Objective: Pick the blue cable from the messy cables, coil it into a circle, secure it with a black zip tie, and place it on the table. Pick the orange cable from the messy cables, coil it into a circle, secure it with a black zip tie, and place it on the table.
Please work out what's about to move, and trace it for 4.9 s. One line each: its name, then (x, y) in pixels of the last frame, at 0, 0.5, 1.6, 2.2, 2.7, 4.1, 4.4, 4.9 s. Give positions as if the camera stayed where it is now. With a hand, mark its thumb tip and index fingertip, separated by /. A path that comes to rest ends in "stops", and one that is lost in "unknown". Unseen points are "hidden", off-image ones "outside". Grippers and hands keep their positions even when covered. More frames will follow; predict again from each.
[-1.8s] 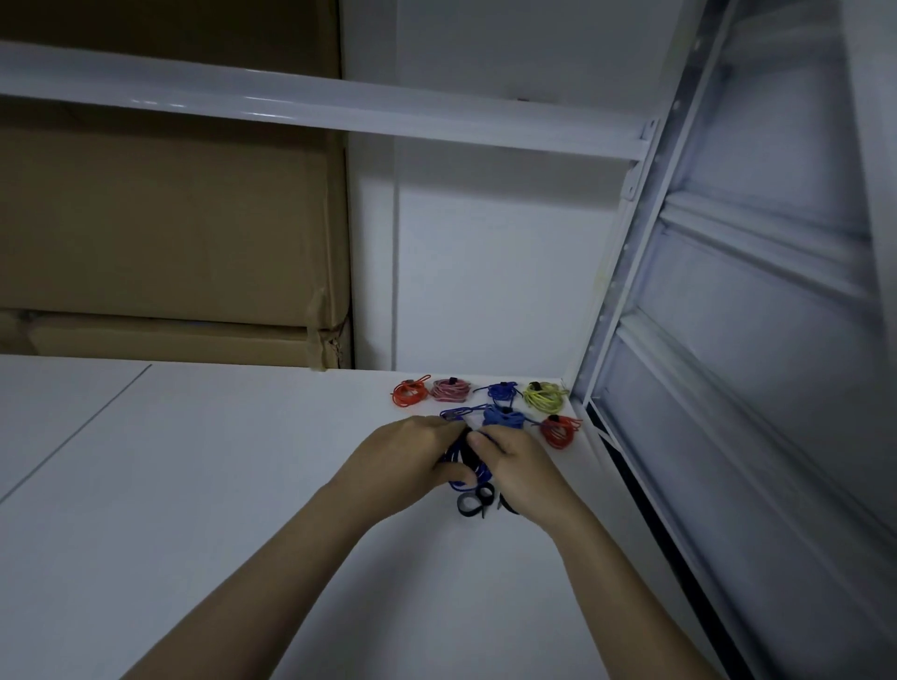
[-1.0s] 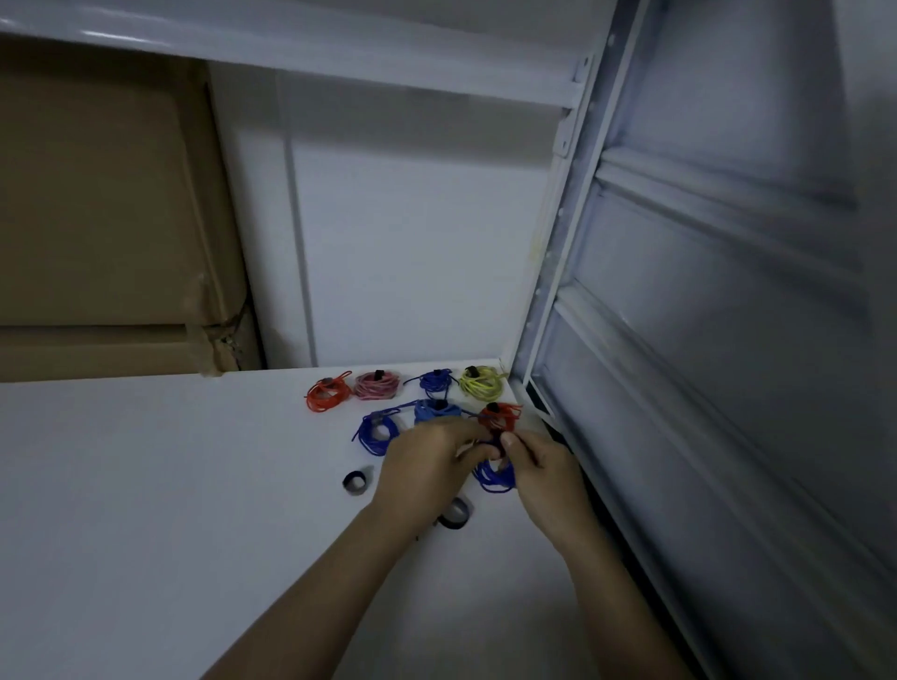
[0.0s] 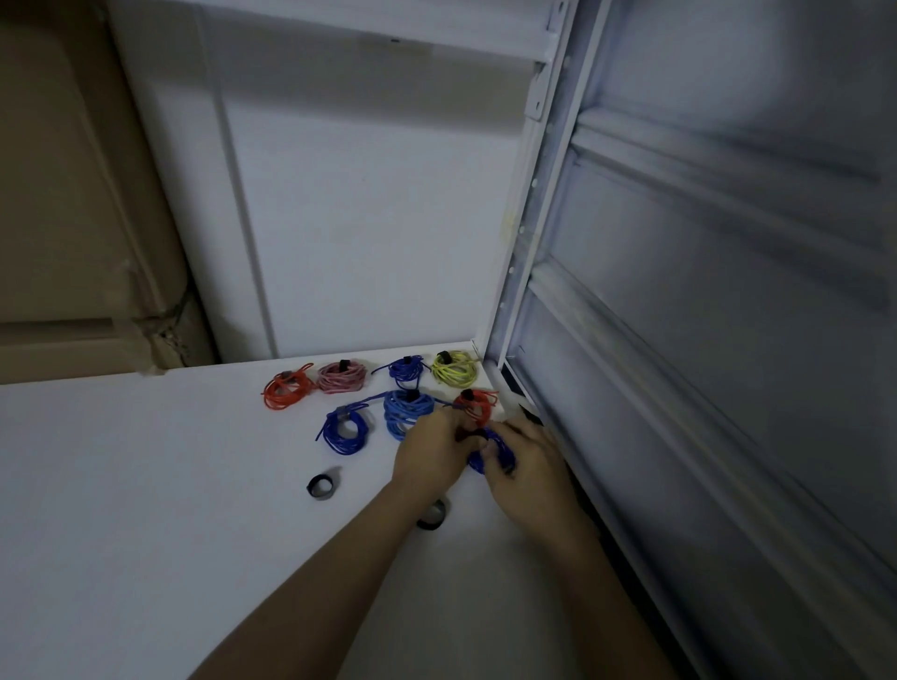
left hand: (482, 436)/(472, 448) (445, 431)/(446, 421) outside unknown
right hand: (483, 446)/(485, 428) (469, 453)/(500, 406) outside unknown

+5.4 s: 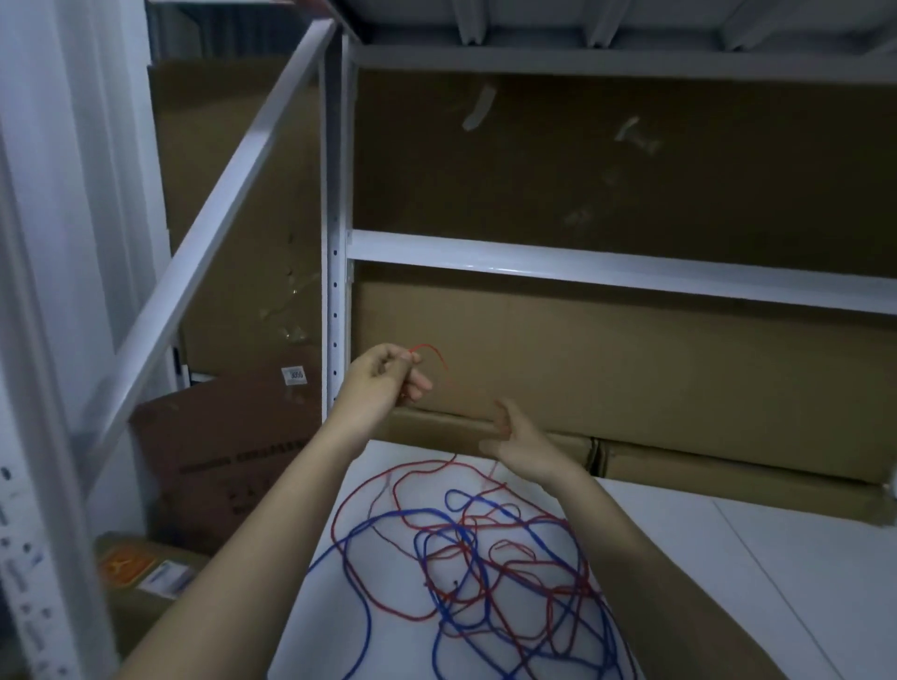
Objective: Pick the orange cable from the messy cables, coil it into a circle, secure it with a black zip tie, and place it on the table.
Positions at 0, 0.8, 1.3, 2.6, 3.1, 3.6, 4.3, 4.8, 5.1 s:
thin orange cable: (448, 407) (432, 434) (420, 454) (422, 441) (426, 452) (399, 420) (419, 475) (404, 427) (433, 443)
left hand: (407, 354)/(419, 362) (389, 403)/(396, 430) (404, 425)/(424, 422) (407, 428)/(420, 433) (399, 439)/(414, 458) (382, 405)/(397, 398) (392, 464)/(411, 478) (386, 413)/(403, 414) (408, 435)/(418, 454)
right hand: (478, 442)/(490, 400) (412, 449)/(394, 456) (398, 497)/(400, 495) (396, 450)/(387, 452) (417, 430)/(415, 429) (364, 476)/(365, 490) (415, 445)/(404, 448) (381, 470)/(368, 486) (434, 426)/(421, 444)

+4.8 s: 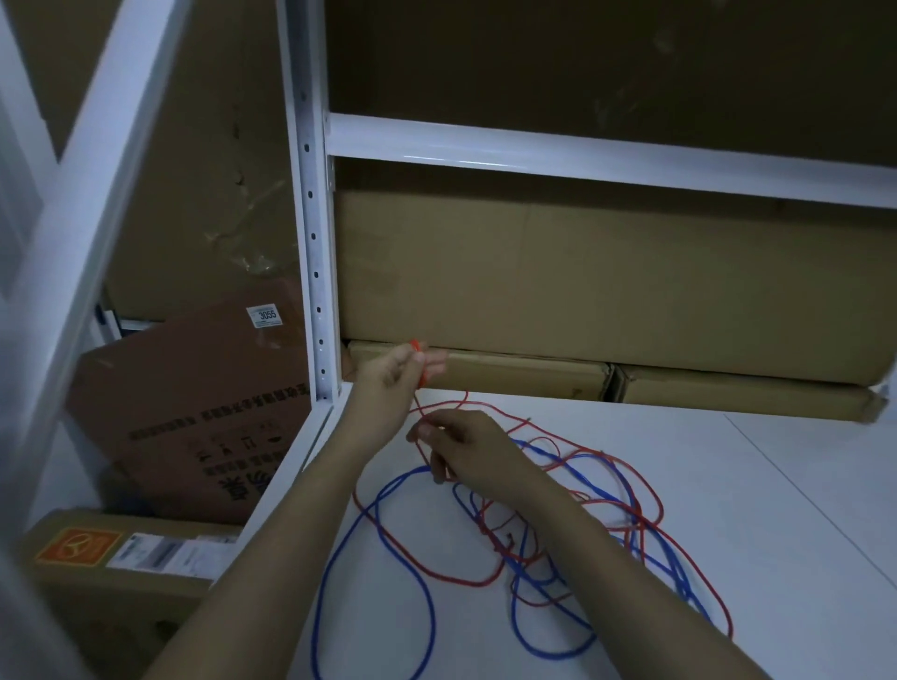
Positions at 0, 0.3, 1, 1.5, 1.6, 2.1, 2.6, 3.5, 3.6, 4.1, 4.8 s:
thin orange cable: (419, 365) (460, 380) (479, 303) (507, 179) (504, 189) (502, 318) (547, 419) (511, 433) (511, 440) (505, 430) (467, 300)
left hand: (419, 352)/(443, 352) (452, 376)/(469, 399) (478, 278)/(507, 286) (506, 143)/(539, 158) (506, 140)/(539, 149) (505, 298)/(526, 299) (552, 389)/(580, 419) (510, 430)/(516, 425) (511, 443)/(511, 451) (507, 405)/(535, 454) (459, 266)/(494, 297)
right hand: (423, 422)/(409, 442) (489, 363)/(481, 387) (490, 376)/(481, 401) (666, 99)/(633, 114) (637, 142)/(606, 156) (513, 404)/(505, 406) (583, 372)/(569, 383) (529, 516)/(527, 528) (537, 497)/(536, 509) (495, 462)/(499, 455) (577, 242)/(574, 234)

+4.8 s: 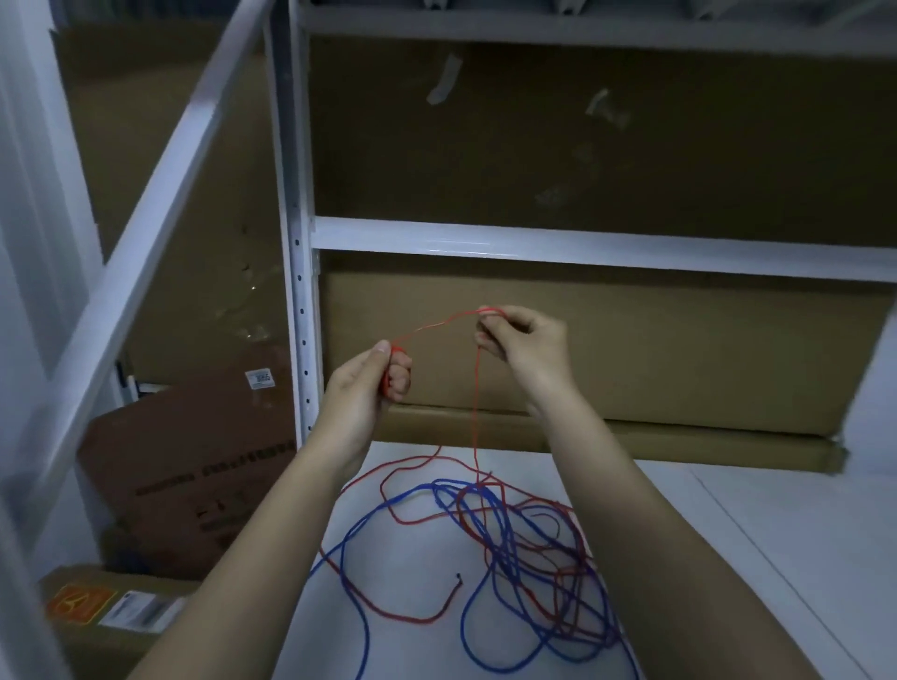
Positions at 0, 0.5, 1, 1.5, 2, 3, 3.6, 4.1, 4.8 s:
thin orange cable: (392, 367) (380, 320) (388, 274) (399, 434) (391, 453) (400, 484) (407, 391) (446, 326) (446, 322)
left hand: (384, 342)/(409, 365) (367, 290)/(396, 301) (352, 233)/(388, 246) (406, 415)/(425, 438) (382, 435)/(396, 459) (389, 455)/(394, 500) (394, 360)/(406, 387) (432, 307)/(445, 332) (437, 325)/(447, 354)
right hand: (485, 319)/(479, 314) (458, 284)/(456, 277) (447, 275)/(435, 283) (402, 457)/(395, 449) (445, 476)/(432, 485) (420, 521)/(410, 536) (474, 404)/(479, 425) (520, 326)/(512, 340) (498, 249)/(480, 253)

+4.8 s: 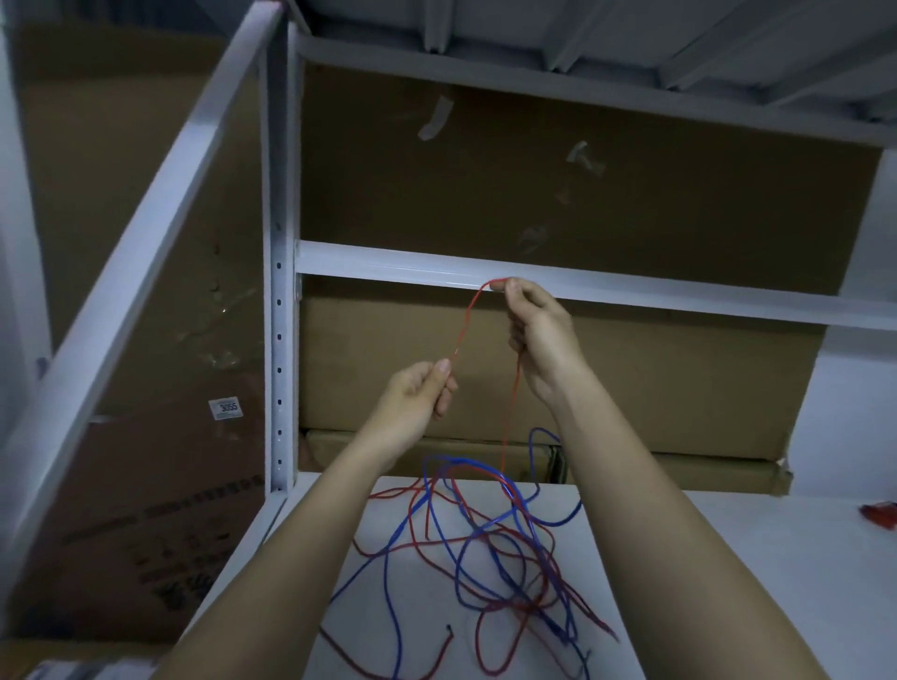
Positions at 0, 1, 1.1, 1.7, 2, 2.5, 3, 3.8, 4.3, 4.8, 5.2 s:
thin orange cable: (453, 358) (460, 497) (450, 505) (429, 519) (409, 570) (400, 479) (411, 444) (417, 508) (405, 505) (382, 502) (398, 475)
long loose blue cable: (484, 547) (484, 547) (484, 547) (467, 660) (458, 656) (462, 634) (459, 654) (469, 622) (463, 589) (449, 600) (455, 629)
left hand: (444, 360)/(455, 390) (464, 480)/(463, 520) (456, 480)/(458, 524) (434, 525)/(424, 533) (428, 574)/(414, 586) (413, 463)/(421, 491) (425, 431)/(440, 451) (453, 498)/(428, 529) (409, 518)/(398, 519) (409, 499)/(376, 517) (402, 450)/(401, 495)
right hand: (505, 287)/(488, 290) (479, 450)/(475, 456) (475, 463)/(472, 472) (445, 589)/(436, 572) (436, 611)/(447, 592) (493, 554)/(498, 564) (461, 551)/(452, 546) (461, 513)/(455, 517) (508, 465)/(504, 467) (491, 446)/(490, 460) (487, 392)/(504, 401)

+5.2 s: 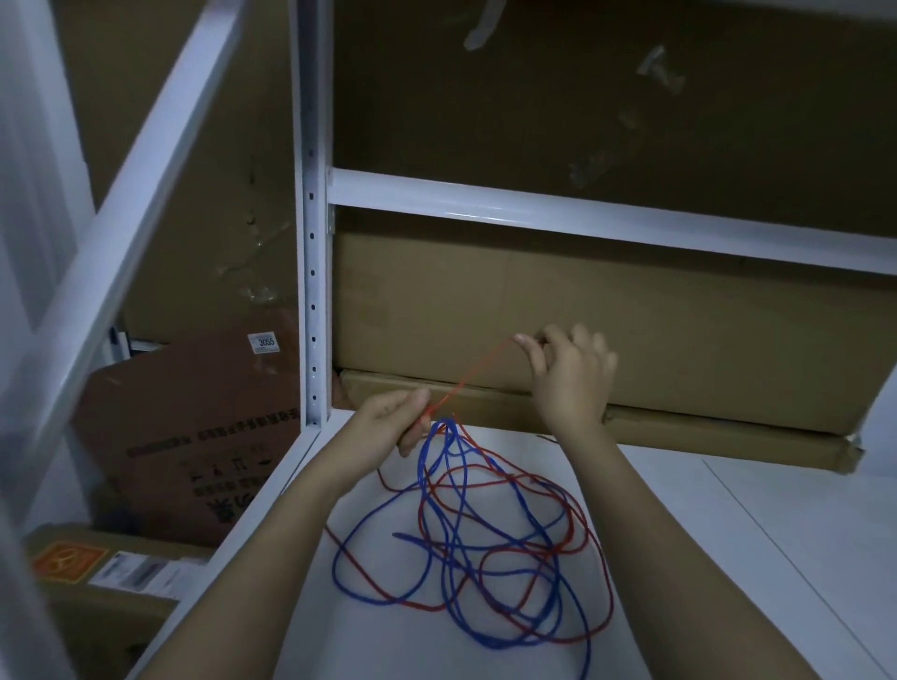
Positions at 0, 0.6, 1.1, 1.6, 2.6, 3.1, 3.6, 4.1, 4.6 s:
thin orange cable: (425, 411) (435, 377) (463, 429) (422, 409) (441, 443) (455, 449) (462, 451) (479, 457) (515, 499)
left hand: (429, 386)/(426, 430) (432, 364)/(463, 373) (466, 422)/(483, 448) (422, 404)/(446, 397) (433, 418)/(459, 445) (443, 413)/(442, 454) (456, 425)/(454, 466) (495, 452)/(506, 466) (520, 485)/(526, 486)
right hand: (523, 332)/(542, 344) (481, 477)/(460, 471) (500, 374)/(501, 378) (459, 507)/(433, 483) (481, 451)/(465, 439) (471, 459)/(449, 454) (469, 461)/(453, 457) (495, 462)/(481, 459) (533, 492)/(523, 493)

